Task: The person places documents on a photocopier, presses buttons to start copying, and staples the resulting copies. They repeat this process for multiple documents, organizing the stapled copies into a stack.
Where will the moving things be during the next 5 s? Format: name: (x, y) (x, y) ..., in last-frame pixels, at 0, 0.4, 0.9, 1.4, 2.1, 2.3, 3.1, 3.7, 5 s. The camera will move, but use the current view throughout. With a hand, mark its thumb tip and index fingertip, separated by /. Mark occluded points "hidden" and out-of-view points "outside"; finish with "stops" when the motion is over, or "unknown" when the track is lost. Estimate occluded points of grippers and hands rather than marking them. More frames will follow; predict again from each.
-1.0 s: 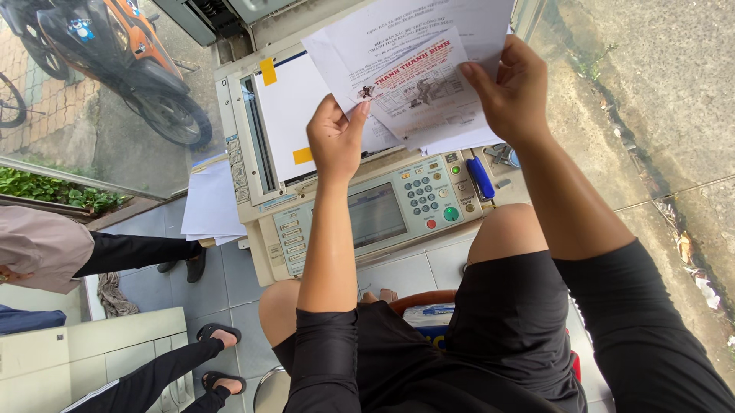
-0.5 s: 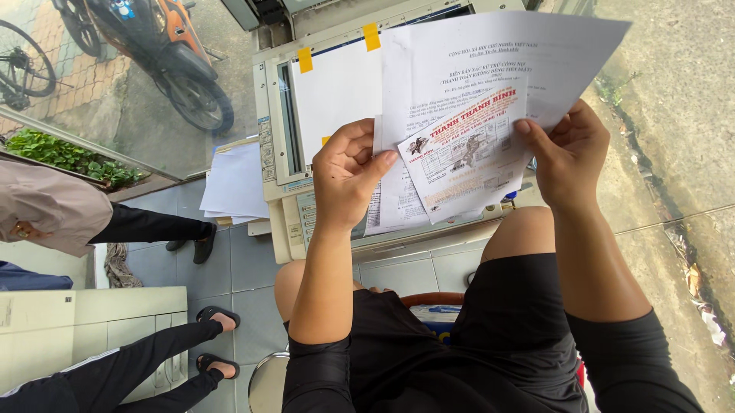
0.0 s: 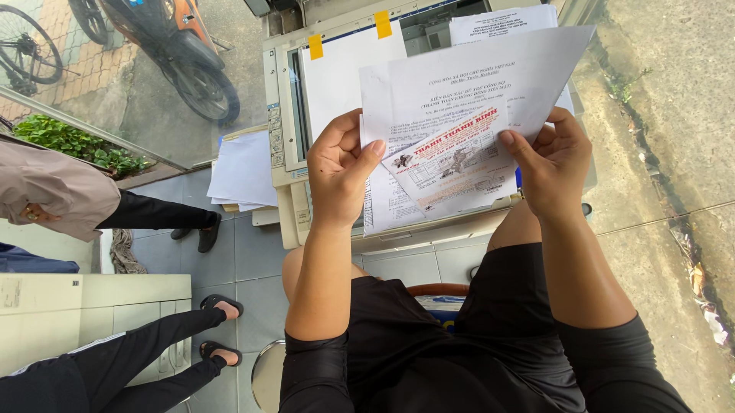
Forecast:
white printed document sheets: (465, 103) (453, 108) (459, 91) (422, 85) (471, 55) (483, 74) (473, 177) (462, 187) (458, 180)
small red-lettered receipt: (451, 158) (441, 163) (456, 143) (582, 110) (472, 154) (468, 135) (441, 185) (436, 189) (375, 181)
left hand: (377, 144)/(372, 115) (361, 129)/(361, 105) (381, 96)/(377, 74) (338, 94)/(311, 63) (369, 109)/(359, 101) (368, 119)/(362, 104) (400, 169)/(381, 153) (386, 166)/(375, 144) (280, 168)/(261, 150)
right hand: (507, 132)/(522, 116) (493, 137)/(507, 119) (507, 117)/(517, 107) (661, 102)/(674, 96) (525, 137)/(546, 121) (513, 136)/(531, 125) (450, 149)/(450, 125) (444, 148)/(443, 126) (545, 126)/(550, 104)

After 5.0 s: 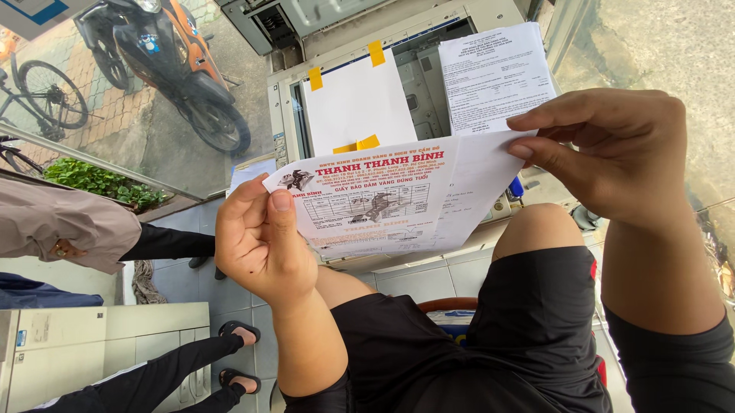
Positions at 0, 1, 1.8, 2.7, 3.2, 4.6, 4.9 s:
white printed document sheets: (442, 195) (448, 190) (406, 204) (414, 203) (414, 234) (401, 249) (415, 222)
small red-lettered receipt: (367, 201) (391, 198) (348, 215) (384, 213) (404, 230) (395, 243) (396, 219)
blue stapler: (516, 187) (516, 187) (516, 187) (618, 110) (465, 154) (420, 162) (473, 131)
left hand: (279, 195)/(260, 180) (306, 186)/(292, 170) (264, 210)/(256, 194) (325, 207)/(317, 193) (369, 214)/(363, 205) (379, 209)/(372, 200) (349, 208)/(341, 200)
right hand: (521, 140)/(522, 119) (554, 130)/(554, 110) (561, 128)/(562, 107) (581, 109)/(599, 84) (429, 129)/(460, 101) (402, 130)/(411, 115) (472, 96)/(483, 60)

